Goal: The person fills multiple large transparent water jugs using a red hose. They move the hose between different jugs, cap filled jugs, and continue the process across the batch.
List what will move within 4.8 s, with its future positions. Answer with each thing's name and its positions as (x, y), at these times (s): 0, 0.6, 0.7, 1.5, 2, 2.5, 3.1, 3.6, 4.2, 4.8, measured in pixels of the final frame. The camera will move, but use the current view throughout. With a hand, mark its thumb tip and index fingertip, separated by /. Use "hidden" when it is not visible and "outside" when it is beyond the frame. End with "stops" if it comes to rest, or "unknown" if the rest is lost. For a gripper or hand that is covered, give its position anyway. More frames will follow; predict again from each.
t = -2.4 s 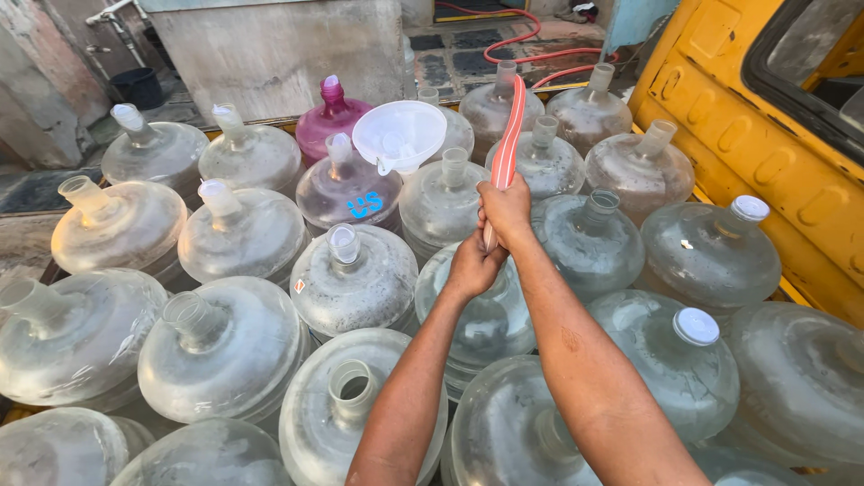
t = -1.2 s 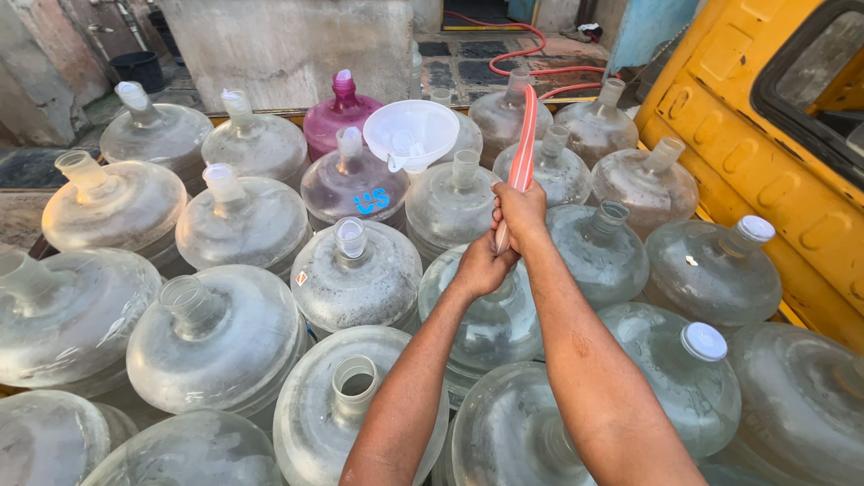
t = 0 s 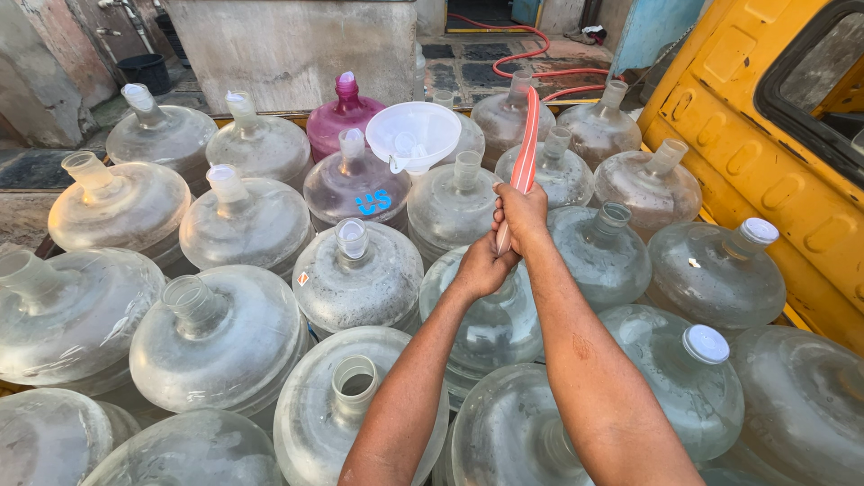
left hand: (517, 254)/(511, 250) (604, 261)/(572, 212) (685, 331)/(653, 250) (501, 232)/(492, 209) (517, 254)/(510, 252) (519, 252)/(509, 247) stops

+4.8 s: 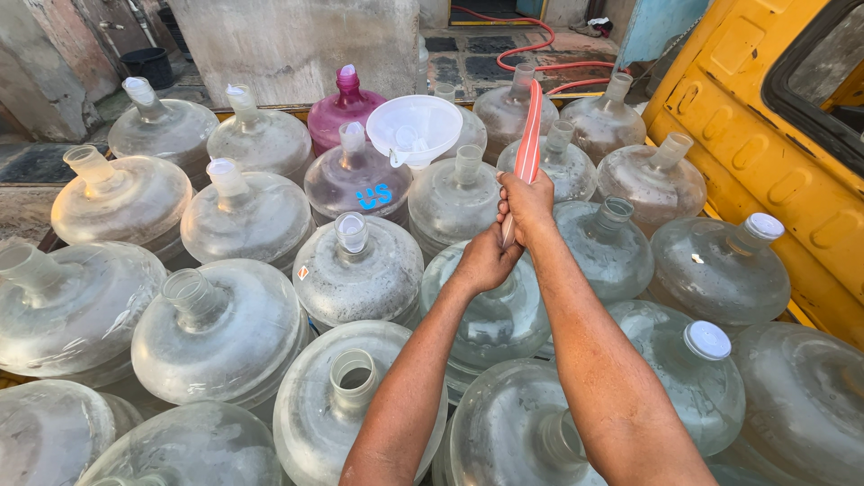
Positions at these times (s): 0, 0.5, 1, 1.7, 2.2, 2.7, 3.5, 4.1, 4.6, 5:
red striped hose: (528, 158) (528, 157) (528, 157) (528, 157) (530, 158) (530, 157) (527, 155) (545, 134) (593, 257) (575, 272)
left hand: (522, 245)/(513, 239) (523, 245)/(512, 239) (522, 245)/(513, 239) (522, 245)/(512, 239) (522, 245)/(511, 239) (523, 245)/(512, 236) (520, 244)/(510, 233) (541, 219)/(521, 180) (604, 383)/(598, 346) (584, 383)/(561, 358)
right hand: (500, 174)/(513, 175) (500, 174)/(514, 176) (500, 175)/(514, 175) (502, 174)/(515, 175) (503, 175)/(515, 175) (503, 174)/(515, 175) (501, 173)/(513, 173) (518, 139)/(524, 152) (564, 290)/(582, 283) (552, 303)/(566, 298)

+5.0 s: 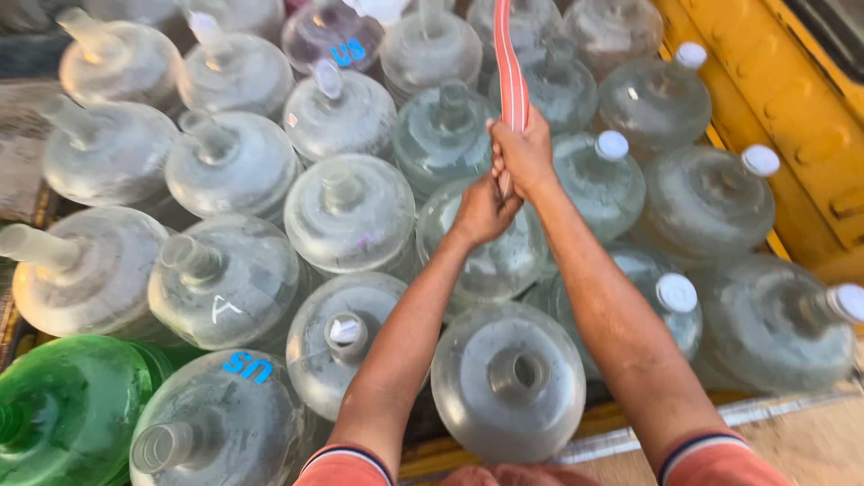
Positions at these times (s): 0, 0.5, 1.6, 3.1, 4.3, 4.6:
red striped hose: (513, 100) (505, 105) (507, 122) (506, 136) (524, 105) (525, 108)
white jug cap: (344, 331) (344, 331) (398, 234) hidden (452, 90) (452, 90)
left hand: (520, 195)/(505, 180) (513, 197)/(498, 178) (384, 225)/(385, 220) (467, 112)/(463, 96) (524, 207)/(517, 192) (527, 208)/(519, 197)
right hand: (491, 125)/(503, 121) (482, 125)/(496, 121) (484, 150)/(496, 147) (485, 167)/(496, 161) (497, 128)/(510, 128) (498, 130)/(513, 133)

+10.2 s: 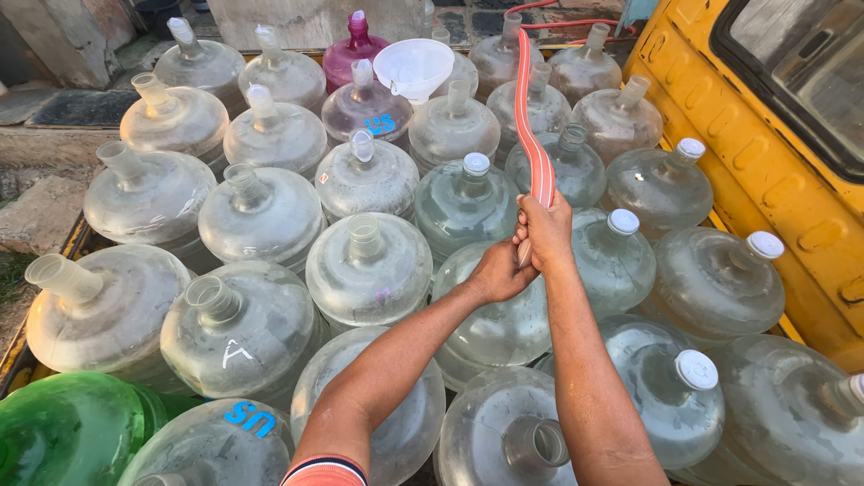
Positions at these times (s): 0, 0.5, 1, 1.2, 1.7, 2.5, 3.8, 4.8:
right hand: (521, 196)/(529, 196) (523, 198)/(531, 196) (520, 199)/(528, 198) (520, 198)/(528, 197) (518, 198)/(525, 197) (505, 187)/(522, 197) (511, 199)/(521, 208) (512, 201)/(521, 208)

